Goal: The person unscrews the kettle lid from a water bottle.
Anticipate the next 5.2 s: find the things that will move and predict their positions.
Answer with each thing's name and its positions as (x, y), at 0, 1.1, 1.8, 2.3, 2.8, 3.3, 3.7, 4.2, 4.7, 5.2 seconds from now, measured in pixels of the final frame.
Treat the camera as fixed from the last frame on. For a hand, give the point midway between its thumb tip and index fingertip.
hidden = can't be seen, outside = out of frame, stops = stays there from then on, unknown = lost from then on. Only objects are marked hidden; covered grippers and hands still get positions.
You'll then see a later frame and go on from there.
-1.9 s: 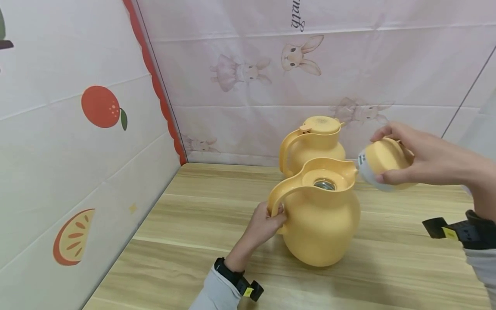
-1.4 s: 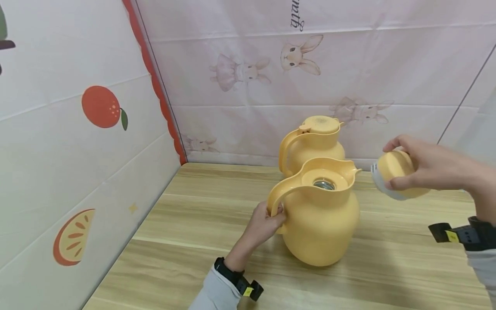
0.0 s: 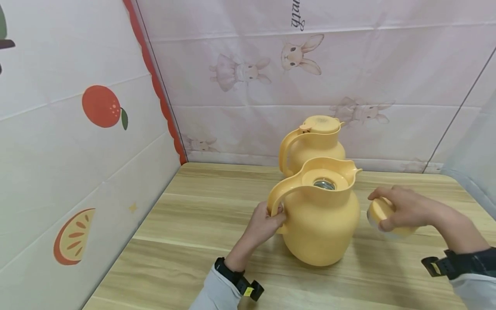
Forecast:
yellow and white kettle lid: (390, 217) (384, 220) (384, 220) (384, 224) (384, 226) (382, 231) (376, 238) (374, 248) stops
right hand: (370, 213) (381, 219) (380, 215) (380, 221) (381, 223) (379, 229) (375, 237) (372, 248) stops

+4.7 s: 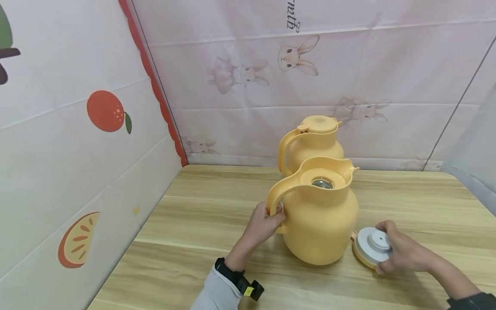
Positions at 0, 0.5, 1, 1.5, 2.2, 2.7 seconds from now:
open yellow thermos kettle: (318, 214) (318, 214) (317, 213) (317, 213) (317, 212) (327, 210)
left hand: (276, 216) (276, 216) (276, 217) (276, 218) (276, 217) (289, 222)
right hand: (372, 247) (371, 247) (367, 246) (366, 246) (375, 243) (383, 243)

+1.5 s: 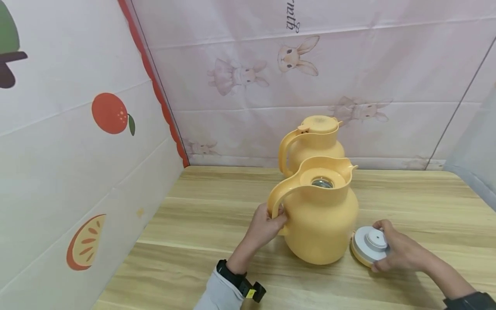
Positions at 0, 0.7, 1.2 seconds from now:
yellow and white kettle lid: (371, 245) (378, 245) (384, 244)
open yellow thermos kettle: (319, 214) (318, 213) (328, 211)
left hand: (277, 218) (278, 218) (290, 222)
right hand: (369, 246) (377, 243) (385, 243)

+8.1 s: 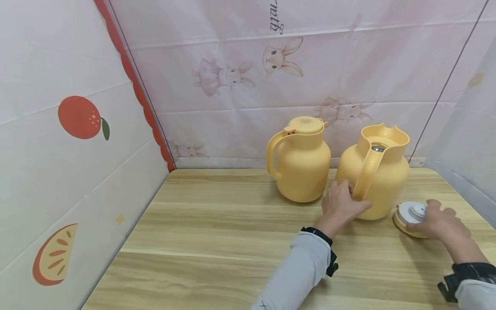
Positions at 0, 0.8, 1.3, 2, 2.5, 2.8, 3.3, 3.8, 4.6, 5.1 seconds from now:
left hand: (358, 199) (322, 209) (304, 212) (285, 213) (276, 216) (273, 217) (272, 216) (267, 208) (266, 179) (267, 165)
right hand: (415, 214) (398, 214) (382, 218) (359, 228) (340, 229) (330, 228) (316, 220) (311, 221) (304, 211) (304, 208)

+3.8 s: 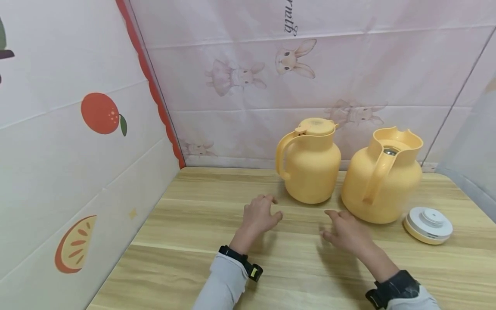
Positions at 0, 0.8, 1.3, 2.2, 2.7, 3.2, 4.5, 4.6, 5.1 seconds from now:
yellow thermos kettle with lid: (312, 163) (312, 163) (312, 163) (312, 162) (308, 167) (307, 172) (307, 188) (307, 189) (309, 197)
left hand: (276, 207) (275, 179) (276, 165) (280, 163) (276, 166) (271, 171) (268, 184) (268, 186) (267, 194)
right hand: (319, 222) (313, 212) (313, 209) (313, 208) (318, 214) (322, 222) (336, 238) (337, 238) (345, 239)

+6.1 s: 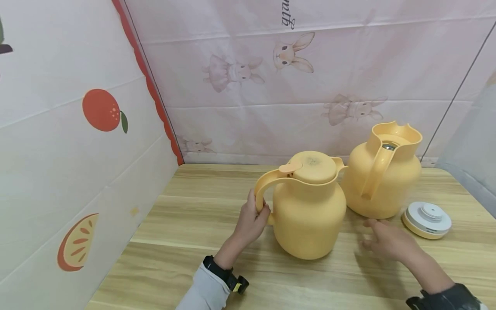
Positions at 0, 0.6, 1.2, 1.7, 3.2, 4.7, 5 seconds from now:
right hand: (359, 232) (356, 229) (349, 213) (345, 200) (328, 168) (292, 168) (288, 166)

